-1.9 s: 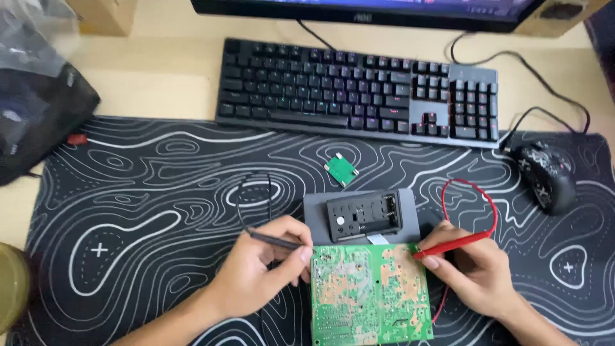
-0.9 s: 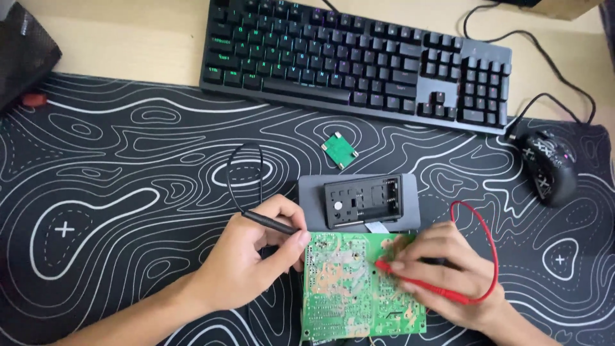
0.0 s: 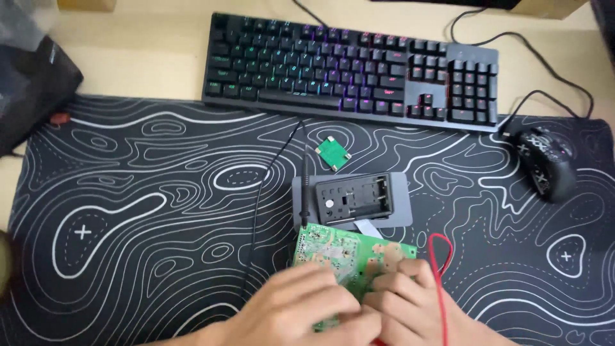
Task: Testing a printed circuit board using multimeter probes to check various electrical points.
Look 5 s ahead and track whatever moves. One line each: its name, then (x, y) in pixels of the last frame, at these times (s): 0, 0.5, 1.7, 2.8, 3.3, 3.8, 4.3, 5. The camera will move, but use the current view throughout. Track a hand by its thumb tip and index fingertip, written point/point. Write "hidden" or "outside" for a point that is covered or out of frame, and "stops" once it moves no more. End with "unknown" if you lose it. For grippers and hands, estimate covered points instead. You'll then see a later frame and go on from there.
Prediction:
red multimeter probe: (379, 342) (363, 315) (352, 313) (338, 308) (336, 303) (337, 301) (338, 299) (400, 300)
black patterned computer mouse: (546, 163) (546, 163) (550, 152) (542, 150) (547, 152) stops
left hand: (363, 305)/(367, 324) (364, 317)/(362, 305) (335, 308)/(354, 309) (341, 316)/(325, 308) (344, 318)/(323, 310) (347, 315)/(310, 316) (344, 303)/(307, 315) (416, 316)/(386, 301)
right hand: (382, 318)/(373, 314) (370, 338)/(360, 271) (531, 159)/(564, 132) (527, 163)/(539, 136) (536, 161)/(555, 129) (537, 161)/(558, 127) (536, 161)/(558, 128) (390, 315)/(384, 284)

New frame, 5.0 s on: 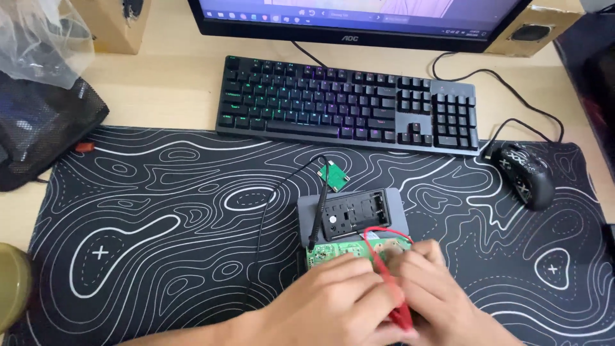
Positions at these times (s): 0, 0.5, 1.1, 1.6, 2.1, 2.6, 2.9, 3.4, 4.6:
red multimeter probe: (399, 306) (434, 272) (412, 284) (402, 288) (406, 293) (399, 310) (399, 304) (400, 292) (397, 290)
black multimeter probe: (318, 215) (318, 215) (286, 229) stops
left hand: (413, 317)/(386, 305) (322, 261)/(294, 289) (313, 250)/(287, 280) (312, 250)/(289, 278) (310, 250)/(290, 281) (311, 250)/(284, 275) (311, 249)/(287, 276) stops
right hand: (390, 320)/(384, 294) (405, 280)/(408, 266) (399, 285)/(386, 269) (396, 290)/(378, 273) (403, 293)/(381, 280) (397, 312)/(371, 294) (396, 307)/(371, 289) (395, 296)/(376, 275) (396, 300)/(376, 273)

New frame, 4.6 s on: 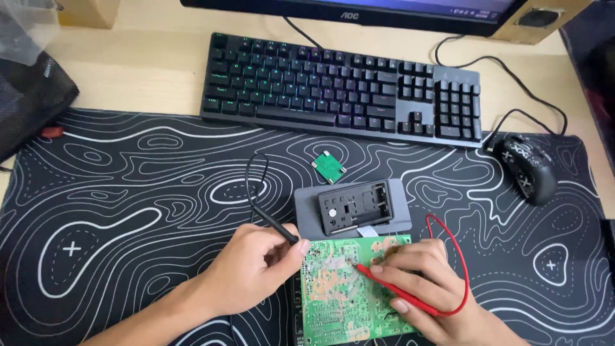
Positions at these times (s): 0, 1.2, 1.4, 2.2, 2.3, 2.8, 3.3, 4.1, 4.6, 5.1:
red multimeter probe: (396, 290) (430, 282) (443, 272) (435, 215) (427, 206) (405, 200) (445, 184) (426, 188) (409, 181) (404, 178)
small black screwdriver: (360, 226) (360, 226) (360, 226) (360, 226) (360, 226) (373, 221) (403, 194) (395, 198) (390, 196) (384, 190)
right hand: (396, 301)/(374, 272) (426, 284)/(409, 264) (436, 272)/(421, 261) (428, 216)/(413, 206) (414, 201)/(401, 207) (389, 233)/(379, 211) (423, 199)/(418, 195) (413, 199)/(408, 199) (381, 193)/(403, 195) (382, 191)/(400, 195)

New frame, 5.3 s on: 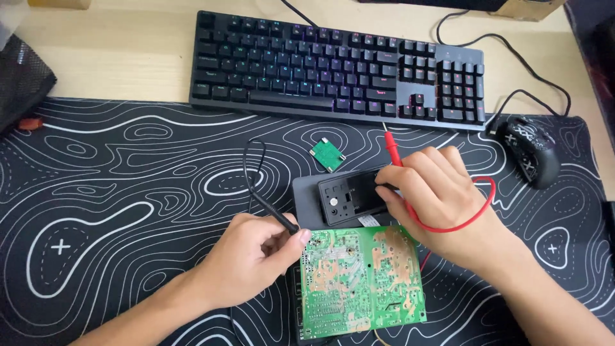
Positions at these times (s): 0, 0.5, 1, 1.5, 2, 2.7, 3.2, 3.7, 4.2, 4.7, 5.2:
red multimeter probe: (398, 167) (403, 157) stops
black multimeter probe: (275, 212) (302, 198) stops
left hand: (307, 236)/(278, 267) (232, 90)/(197, 48) (234, 91)/(198, 30) (225, 80)/(186, 22) (231, 87)/(191, 22) (230, 87)/(197, 36) (231, 89)/(197, 30) (223, 78)/(182, 20) (233, 88)/(195, 30) (223, 84)/(198, 46) (193, 86)/(202, 50)

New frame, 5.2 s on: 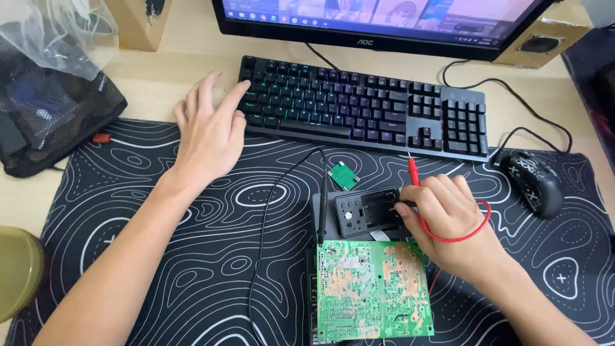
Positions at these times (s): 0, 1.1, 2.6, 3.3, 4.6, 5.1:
red multimeter probe: (415, 182) (416, 187) (433, 196) (429, 248) (418, 271) (420, 272)
black multimeter probe: (323, 210) (325, 201) (299, 215) (299, 215) (301, 211) (302, 211)
small black screwdriver: (404, 203) (410, 203) (404, 211) (396, 219) stops
left hand: (236, 114)/(246, 86) (339, 218)/(320, 198) (323, 233)/(301, 258) (323, 232)/(304, 257) (324, 231)/(301, 254) (324, 232)/(300, 253)
right hand: (401, 206)/(406, 202) (394, 201)/(405, 202) (406, 217)/(404, 205) (418, 250)/(406, 243) (403, 273)/(393, 265) (405, 272)/(397, 266)

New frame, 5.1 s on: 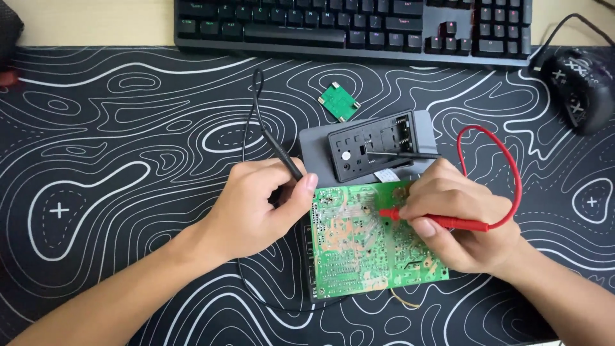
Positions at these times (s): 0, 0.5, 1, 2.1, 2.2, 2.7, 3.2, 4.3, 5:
red multimeter probe: (434, 220) (421, 239) (425, 252) (444, 240) (452, 233) (469, 226) (474, 224) (490, 204) (480, 215)
black multimeter probe: (283, 156) (280, 156) (277, 158) (275, 159) (275, 159) (271, 162) stops
left hand: (313, 181)/(286, 208) (311, 179)/(286, 208) (310, 178)/(284, 210) (310, 178)/(284, 210) (309, 178)/(283, 210) (309, 178)/(292, 206) (307, 179)/(299, 206) (310, 181)/(302, 208) (308, 181)/(294, 209)
right hand: (416, 222)/(405, 214) (408, 240)/(392, 230) (416, 241)/(401, 242) (425, 232)/(410, 233) (435, 227)/(419, 228) (451, 216)/(439, 225) (447, 225)/(440, 218) (470, 202)/(459, 198) (455, 213)/(446, 207)

